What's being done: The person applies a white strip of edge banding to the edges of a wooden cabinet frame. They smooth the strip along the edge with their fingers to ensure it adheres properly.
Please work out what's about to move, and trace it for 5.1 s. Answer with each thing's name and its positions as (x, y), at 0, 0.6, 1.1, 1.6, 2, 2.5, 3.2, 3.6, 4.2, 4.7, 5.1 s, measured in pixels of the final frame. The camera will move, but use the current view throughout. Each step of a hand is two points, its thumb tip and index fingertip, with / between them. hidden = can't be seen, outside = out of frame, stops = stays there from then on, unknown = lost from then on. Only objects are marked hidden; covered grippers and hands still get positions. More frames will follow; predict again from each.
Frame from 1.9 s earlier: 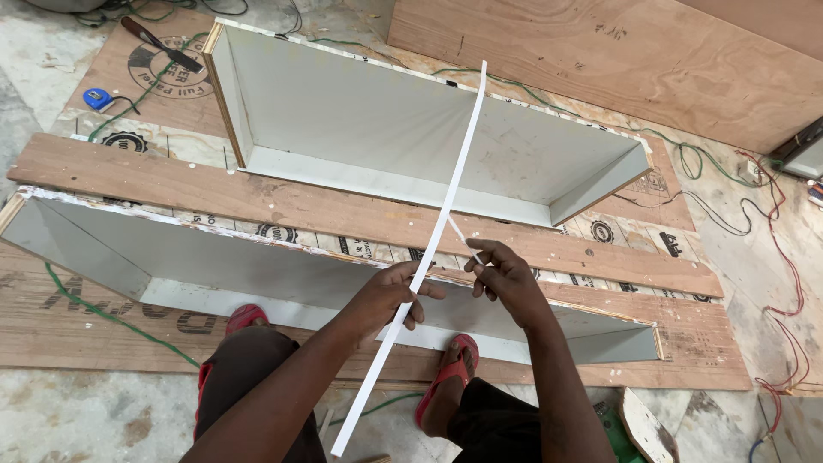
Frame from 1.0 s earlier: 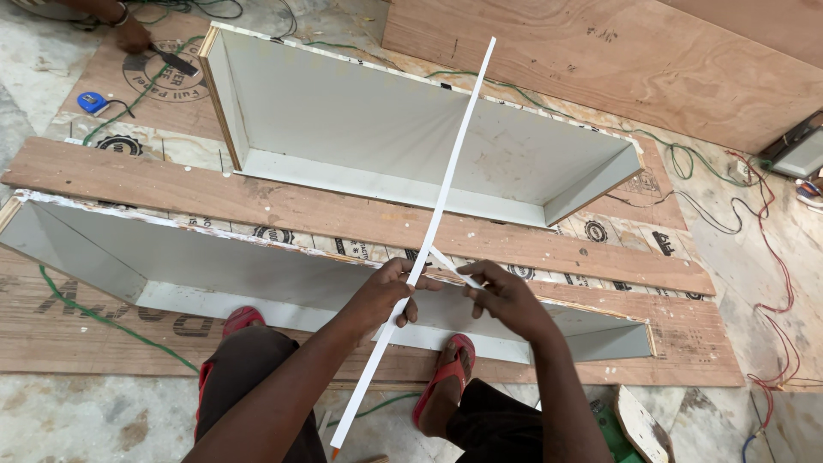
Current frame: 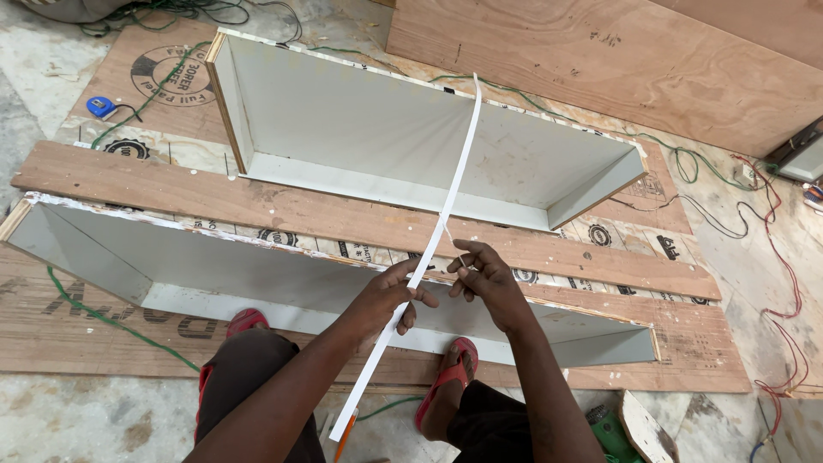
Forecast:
short white glue spreader stick: (455, 248) (463, 245) (441, 255) (466, 241) (442, 256) (448, 273) (436, 241) (447, 249) (463, 256) (444, 256) (453, 248)
left hand: (415, 292)/(426, 261) (413, 292)/(423, 260) (412, 295)/(425, 259) (413, 292)/(424, 262) (414, 293)/(426, 263) (410, 292)/(425, 268) (411, 279)/(428, 280) stops
right hand: (462, 270)/(457, 244) (475, 275)/(469, 250) (463, 277)/(450, 257) (478, 269)/(471, 244) (457, 282)/(449, 259) (463, 298)/(455, 274) (435, 269)/(433, 251) (449, 268)/(449, 245) (481, 284)/(474, 264) (461, 282)/(450, 259) (460, 272)/(457, 247)

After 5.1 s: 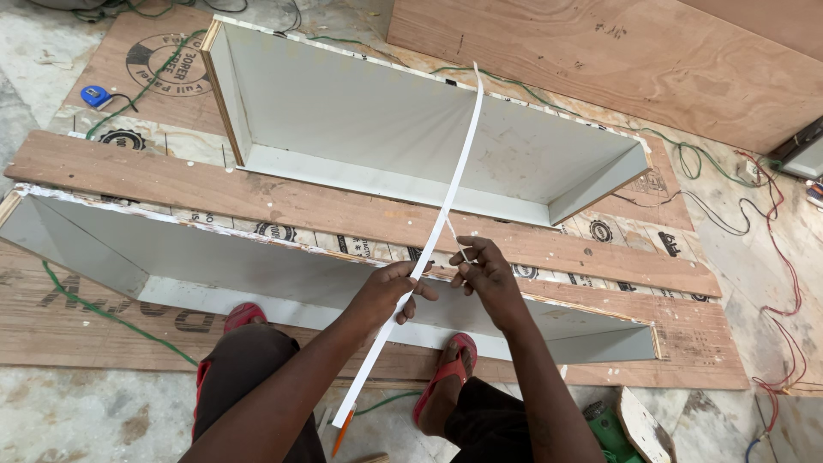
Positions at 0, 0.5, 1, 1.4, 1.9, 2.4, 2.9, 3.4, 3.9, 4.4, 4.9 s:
short white glue spreader stick: (457, 240) (448, 263) (468, 223) (454, 243) (443, 243) (462, 247) (453, 248) (431, 257) (443, 252) (447, 262) (456, 250)
right hand: (463, 265)/(460, 240) (457, 290)/(453, 266) (478, 245)/(474, 225) (471, 263)/(460, 244) (450, 270)/(449, 247) (475, 274)/(469, 252) (467, 272)/(457, 249) (455, 282)/(442, 259) (461, 276)/(450, 254) (454, 286)/(451, 261) (468, 274)/(461, 250)

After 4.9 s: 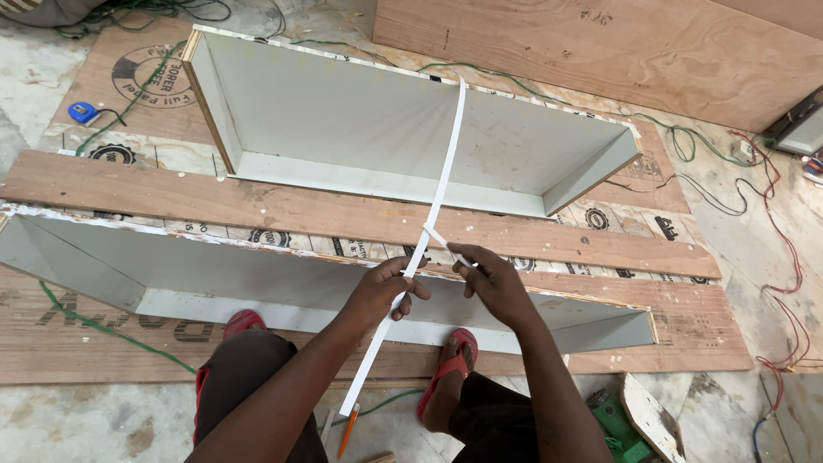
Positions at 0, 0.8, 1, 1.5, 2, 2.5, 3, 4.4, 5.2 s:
short white glue spreader stick: (446, 246) (437, 239) (431, 249) (454, 249) (427, 256) (431, 253) (451, 251) (454, 237) (443, 255)
right hand: (460, 268)/(451, 245) (444, 268)/(441, 240) (438, 274)/(433, 249) (468, 276)/(461, 250) (442, 279)/(431, 254) (439, 281)/(435, 255) (465, 277)/(456, 253) (472, 263)/(464, 239) (455, 278)/(447, 259)

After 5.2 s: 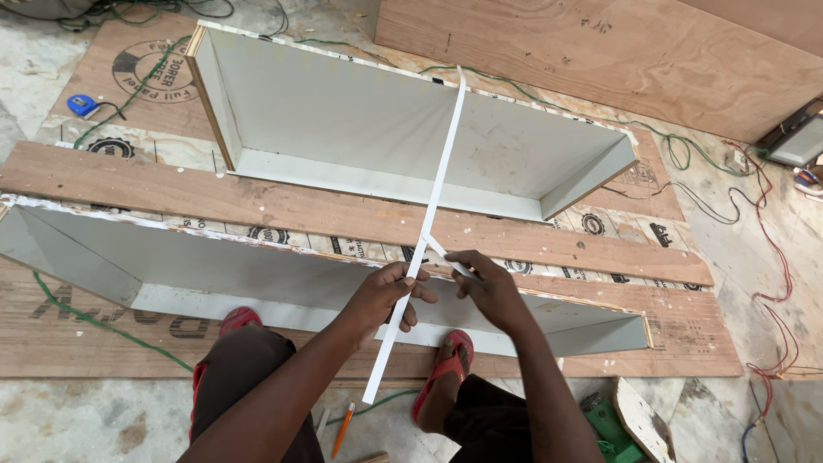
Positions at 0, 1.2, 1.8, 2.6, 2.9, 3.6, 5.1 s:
long white edge banding strip: (430, 219) (429, 220) (433, 220) (429, 220) (335, 326) (346, 325) (436, 213)
short white glue spreader stick: (446, 256) (446, 267) (434, 253) outside outside outside (499, 303)
left hand: (413, 277)/(425, 278) (411, 273)/(425, 267) (413, 273)/(426, 268) (387, 296)/(400, 277) (361, 286)/(368, 273) (359, 305)/(362, 284) (391, 344)/(397, 313)
right hand: (457, 279)/(450, 260) (457, 292)/(450, 268) (447, 277)/(439, 254) outside outside outside (507, 336)/(503, 317)

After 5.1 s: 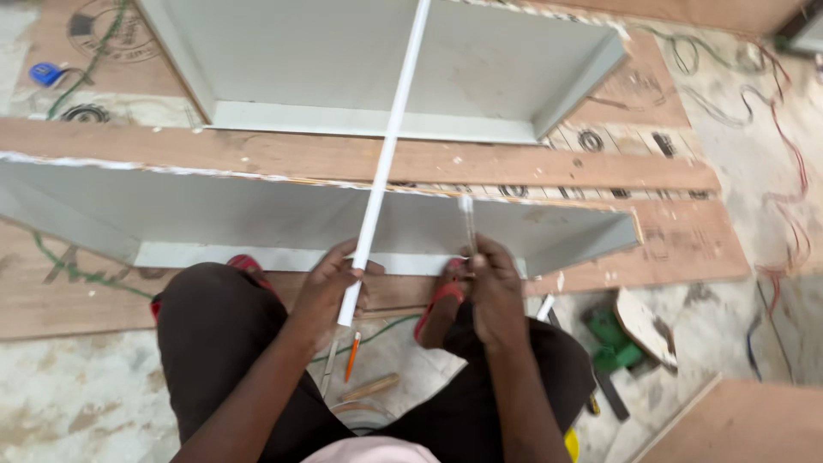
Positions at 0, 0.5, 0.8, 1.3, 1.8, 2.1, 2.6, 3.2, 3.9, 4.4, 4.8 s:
long white edge banding strip: (392, 135) (380, 126) (377, 127) (384, 126) stops
short white glue spreader stick: (468, 225) (394, 195) (399, 205) (411, 208) (403, 181) (402, 183) (397, 178) (412, 169) (414, 173) (397, 187) (405, 230)
right hand: (477, 256)/(473, 239) (398, 217)/(399, 198) (407, 226)/(404, 208) (436, 226)/(427, 211) (425, 198)/(417, 186) (428, 196)/(418, 188) (419, 189)/(410, 178) (429, 188)/(420, 179) (427, 196)/(419, 186) (406, 208)/(405, 201) (424, 251)/(416, 238)

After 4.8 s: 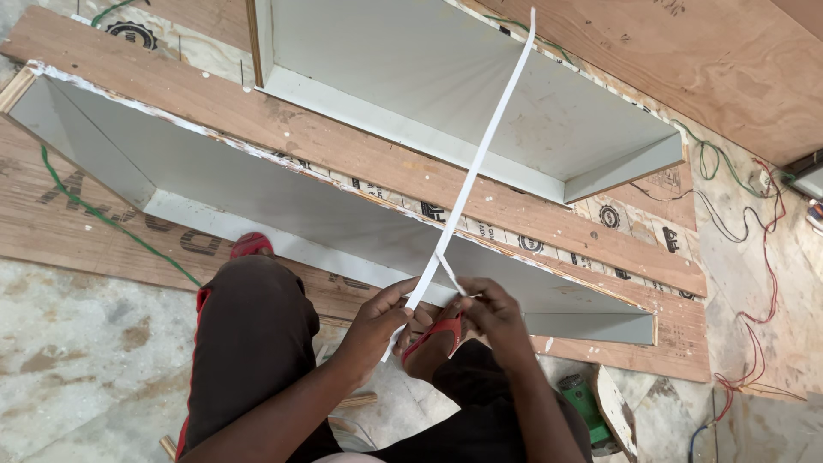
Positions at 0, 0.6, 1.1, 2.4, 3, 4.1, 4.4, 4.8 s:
short white glue spreader stick: (451, 274) (463, 247) (450, 282) (479, 251) (450, 253) (451, 262) (443, 276) (458, 261)
left hand: (410, 310)/(421, 283) (411, 311)/(424, 284) (412, 310)/(424, 283) (408, 315)/(426, 298) (413, 312)/(431, 306) (411, 315)/(427, 290) (412, 312)/(425, 295) (405, 325)/(419, 284)
right hand: (465, 302)/(459, 285) (480, 263)/(470, 250) (462, 311)/(457, 294) (484, 278)/(478, 265) (451, 280)/(446, 267) (470, 283)/(458, 269) (451, 303)/(447, 282) (480, 289)/(470, 271)

